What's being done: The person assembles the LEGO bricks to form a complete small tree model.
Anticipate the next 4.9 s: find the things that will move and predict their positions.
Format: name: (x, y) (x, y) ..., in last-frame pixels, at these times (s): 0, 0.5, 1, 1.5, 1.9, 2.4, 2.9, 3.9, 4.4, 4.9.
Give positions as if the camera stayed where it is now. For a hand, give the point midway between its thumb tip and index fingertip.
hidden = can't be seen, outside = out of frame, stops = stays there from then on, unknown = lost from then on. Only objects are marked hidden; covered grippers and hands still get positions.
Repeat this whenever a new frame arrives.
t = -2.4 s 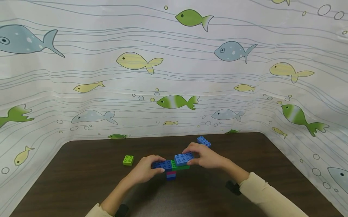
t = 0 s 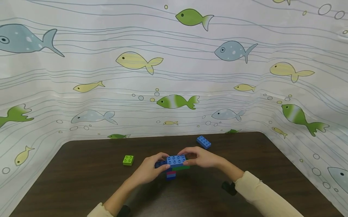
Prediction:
lime green 2x2 LEGO brick: (128, 160) (128, 160) (128, 160) (128, 160) (128, 160) (129, 160) (129, 162) (145, 160) (161, 161) (162, 161)
left hand: (167, 163) (166, 163) (166, 163) (167, 163) (155, 159) (129, 159) (126, 163) (143, 162) (160, 163) (162, 163)

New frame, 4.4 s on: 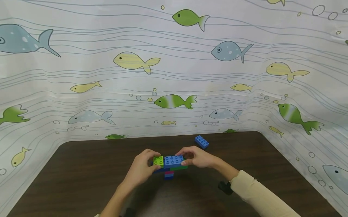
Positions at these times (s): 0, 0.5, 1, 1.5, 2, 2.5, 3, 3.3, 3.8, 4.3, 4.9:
blue 2x4 LEGO brick: (201, 142) (201, 142) (201, 142) (201, 142) (201, 142) (201, 142) (202, 142) (201, 142) (203, 145) (210, 150) (211, 150)
right hand: (176, 161) (176, 161) (176, 161) (176, 162) (176, 161) (193, 145) (203, 146) (203, 147) (207, 149) (213, 151) (210, 151)

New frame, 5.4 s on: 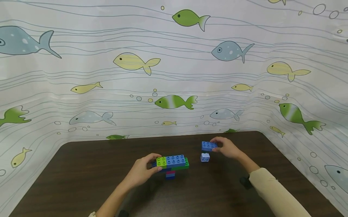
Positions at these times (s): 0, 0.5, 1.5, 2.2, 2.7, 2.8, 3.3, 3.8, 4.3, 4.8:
blue 2x4 LEGO brick: (209, 146) (189, 148) (172, 157) stops
left hand: (159, 165) (159, 164) (159, 162) (162, 158) stops
right hand: (209, 148) (189, 150) (170, 159) (174, 157) stops

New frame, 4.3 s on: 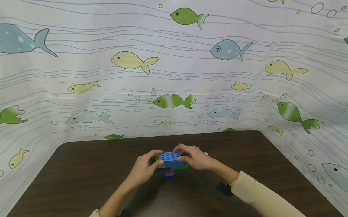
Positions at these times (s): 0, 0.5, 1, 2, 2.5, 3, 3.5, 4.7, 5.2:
pale blue 2x2 LEGO brick: (206, 154) (206, 154) (206, 154) (204, 157) (205, 158) (202, 152) (185, 147) (170, 152) (169, 152)
right hand: (172, 158) (175, 157) (195, 151) (202, 157) (203, 160) (200, 155) (181, 150) (167, 157) (167, 156)

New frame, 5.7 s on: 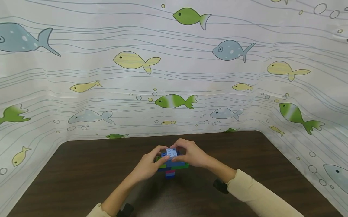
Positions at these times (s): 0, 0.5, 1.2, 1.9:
right hand: (168, 156) (169, 155) (177, 159) unknown

